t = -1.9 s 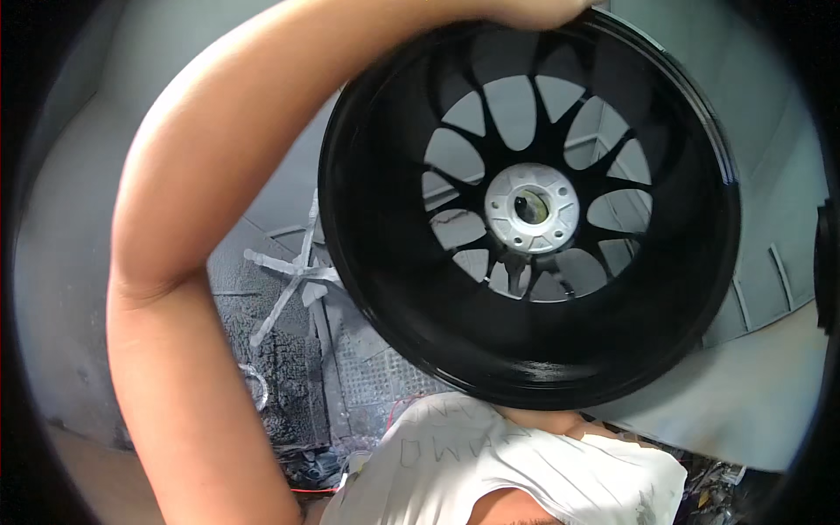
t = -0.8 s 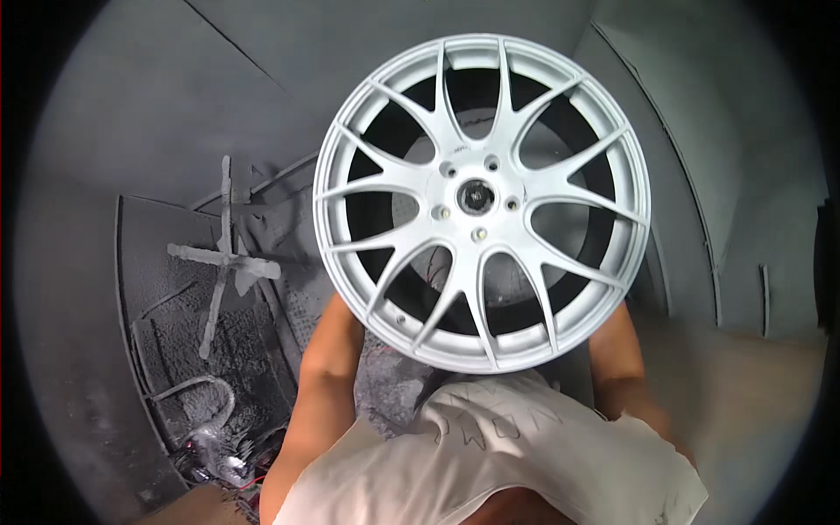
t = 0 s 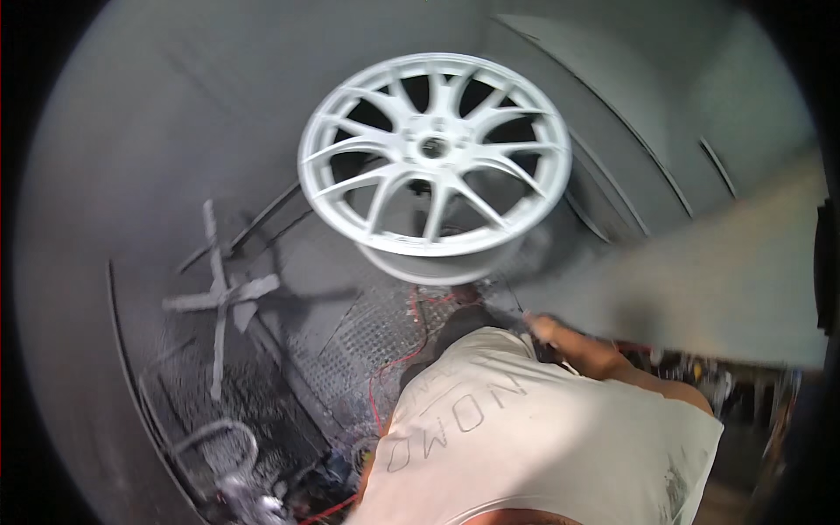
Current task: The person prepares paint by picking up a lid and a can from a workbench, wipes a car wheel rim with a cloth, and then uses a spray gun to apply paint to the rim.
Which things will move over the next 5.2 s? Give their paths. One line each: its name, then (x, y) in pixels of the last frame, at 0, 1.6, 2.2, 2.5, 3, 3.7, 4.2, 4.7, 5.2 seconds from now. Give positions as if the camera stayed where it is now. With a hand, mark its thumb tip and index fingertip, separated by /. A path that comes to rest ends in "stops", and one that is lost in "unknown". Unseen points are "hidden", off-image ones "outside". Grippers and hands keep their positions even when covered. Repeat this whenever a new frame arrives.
beige cloth: hidden (649, 308) (497, 485) (490, 503) (478, 522) outside outside outside (478, 511)
left hand: (435, 370)/(428, 363) (511, 417)/(506, 414) (501, 490)/(488, 481) (485, 515)/(470, 511) outside outside outside outside outside
right hand: (522, 314)/(529, 328) (634, 322)/(640, 314) (523, 474)/(518, 467) (504, 490)/(485, 491) (473, 508)/(469, 503) outside outside/(468, 519) outside/(471, 522) (473, 513)/(473, 507)

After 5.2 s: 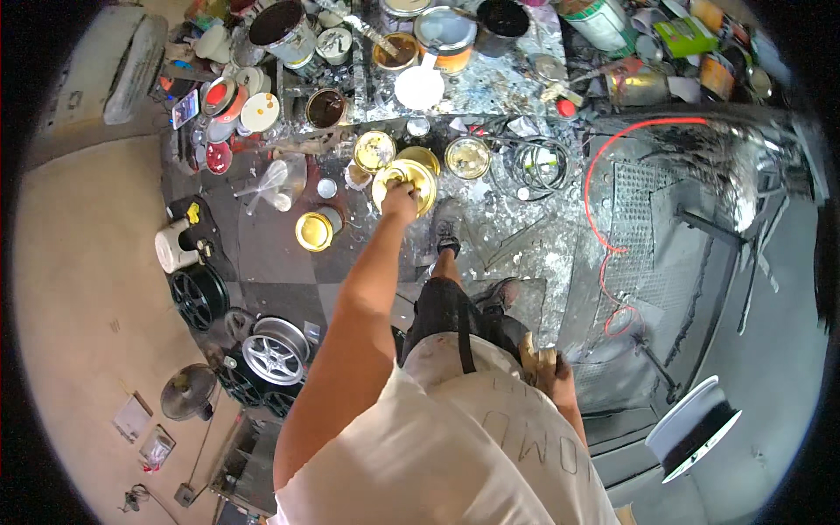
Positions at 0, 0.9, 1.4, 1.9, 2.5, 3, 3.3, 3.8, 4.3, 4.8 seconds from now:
beige cloth: (538, 364) (548, 293) (553, 294) (553, 397) (553, 447) (568, 400) (621, 413) (661, 461) (681, 481) (700, 437)
green and white can with gold top: (404, 188) (553, 401) (557, 380) (484, 240) (389, 160) (406, 177) (406, 177) hidden hidden hidden
left hand: (417, 192)/(414, 190) (542, 366)/(537, 358) (544, 343)/(537, 337) (471, 243)/(470, 237) (394, 178)/(385, 162) (527, 245)/(520, 230) (591, 336)/(592, 321) (653, 453)/(659, 454) (708, 452)/(711, 452) (716, 431)/(719, 430)
right hand: (541, 361)/(540, 356) (547, 308)/(545, 281) (551, 307)/(548, 282) (565, 380)/(563, 370) (550, 441)/(551, 434) (574, 404)/(574, 398) (630, 417)/(628, 406) (663, 469)/(667, 464) (683, 482)/(682, 479) (696, 442)/(698, 437)

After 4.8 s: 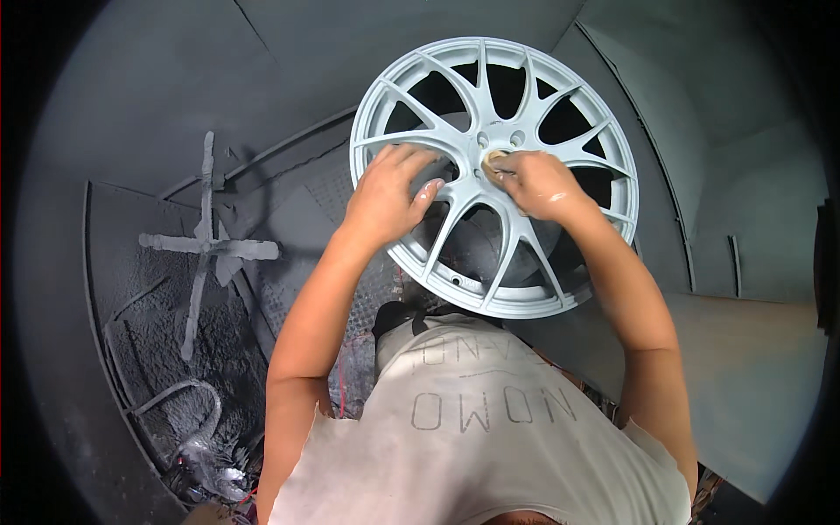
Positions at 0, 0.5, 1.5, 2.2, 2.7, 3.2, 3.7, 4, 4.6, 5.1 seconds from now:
white and black car wheel rim: (495, 173) (494, 172) (499, 172) (509, 183) (516, 195) (523, 216) (522, 220) (523, 220) (525, 232) (532, 246)
beige cloth: (496, 167) (491, 187) (498, 201) (501, 204) (500, 194) (509, 228) (513, 245) (517, 250) (513, 256) (508, 260)
left hand: (437, 185)/(434, 158) (441, 192)/(433, 171) (462, 220)/(458, 210) (492, 294)/(492, 284) (453, 257)/(451, 251) (444, 252)/(446, 243) (447, 266)/(447, 258) (451, 272)/(450, 264) (485, 332)/(485, 326) (518, 442)/(525, 439)
right hand: (510, 181)/(499, 170) (508, 206)/(489, 190) (518, 213)/(492, 196) (522, 216)/(495, 201) (519, 225)/(500, 205) (528, 250)/(506, 230) (532, 259)/(505, 239) (536, 262)/(511, 243) (529, 266)/(508, 243) (528, 293)/(508, 266)

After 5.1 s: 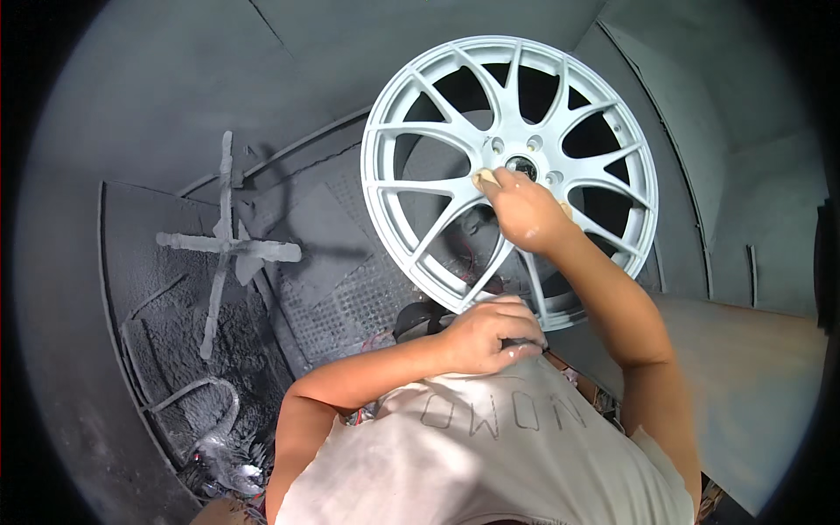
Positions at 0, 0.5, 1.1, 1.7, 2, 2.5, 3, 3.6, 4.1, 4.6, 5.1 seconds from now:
white and black car wheel rim: (512, 179) (512, 181) (513, 182) (512, 183) (512, 182) (512, 182) (514, 180) (513, 180) (518, 173) (474, 141) (474, 141)
beige cloth: (487, 180) (501, 196) (494, 191) (492, 183) (491, 187) (485, 166) (494, 175) (515, 206) (484, 241) (532, 388) (608, 414)
left hand: (530, 348)/(537, 343) (432, 213)/(430, 205) (457, 249)/(456, 242) (466, 255)/(464, 250) (479, 269)/(478, 264) (471, 274)/(472, 270) (470, 250)/(470, 242) (492, 274)/(494, 266) (501, 303)/(503, 294) (518, 412)/(530, 413) (525, 467)/(530, 465)
right hand: (511, 207)/(489, 187) (514, 211)/(498, 196) (511, 209)/(493, 191) (507, 204)/(489, 186) (504, 210)/(489, 188) (498, 194)/(488, 177) (508, 199)/(498, 181) (537, 222)/(515, 203) (501, 259)/(489, 250) (530, 397)/(531, 378) (629, 403)/(626, 398)

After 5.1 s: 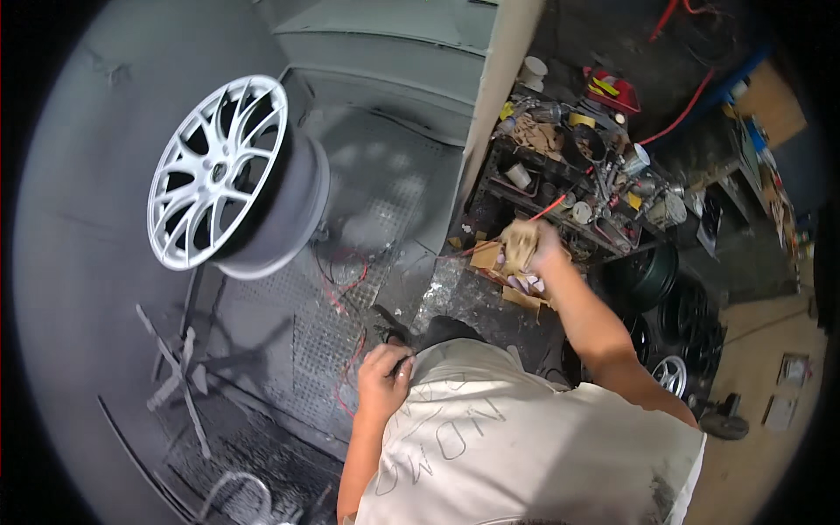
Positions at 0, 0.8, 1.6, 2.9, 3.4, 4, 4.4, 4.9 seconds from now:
left hand: (409, 361)/(406, 355) (388, 483)/(384, 479) (528, 473)/(533, 469) outside outside outside outside outside
right hand: (530, 216)/(517, 216) (406, 385)/(405, 381) (383, 443)/(379, 440) outside outside outside outside outside

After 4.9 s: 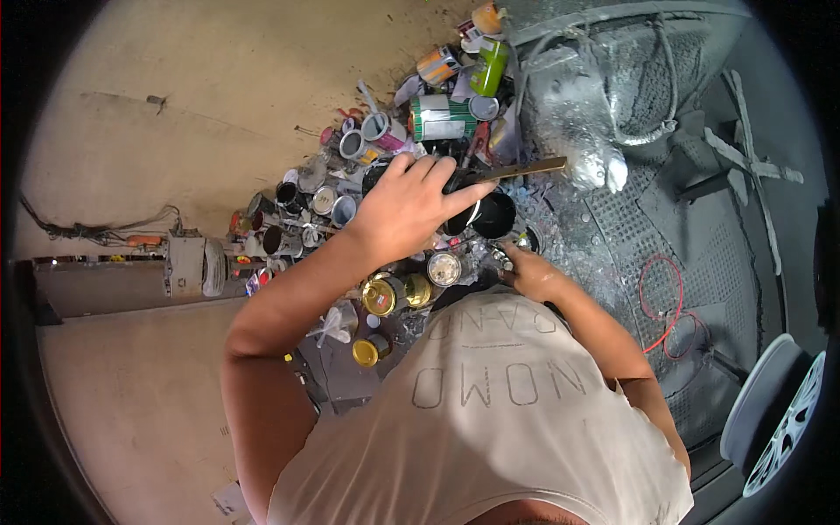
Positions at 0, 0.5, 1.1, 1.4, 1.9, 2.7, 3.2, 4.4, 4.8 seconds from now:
green and white can with gold top: (385, 294) (385, 294) (385, 294) (385, 294) (385, 294) (385, 294) (384, 296) (463, 312) (588, 315)
black paint can with stirring stick: (427, 194) (426, 216) (376, 176) (367, 181) stops
spray gun with black cup and red hose: (496, 235) (468, 223) (530, 253) (544, 264) (535, 268) (466, 299) (456, 314) (519, 365) (535, 385)
left hand: (431, 229)/(488, 180) (442, 242)/(412, 200) (396, 186)/(371, 170) (393, 193)/(371, 180) (447, 327)/(447, 327) (410, 301)/(415, 299) (395, 301)/(394, 297) (465, 308)/(468, 301) (529, 317)/(540, 314)
right hand: (503, 275)/(504, 237) (479, 266)/(478, 246) (545, 291)/(550, 275) (561, 296)/(564, 281) (551, 294)/(549, 283) (500, 326)/(504, 313) (482, 348)/(486, 337) (517, 384)/(520, 365) (521, 381)/(520, 366)

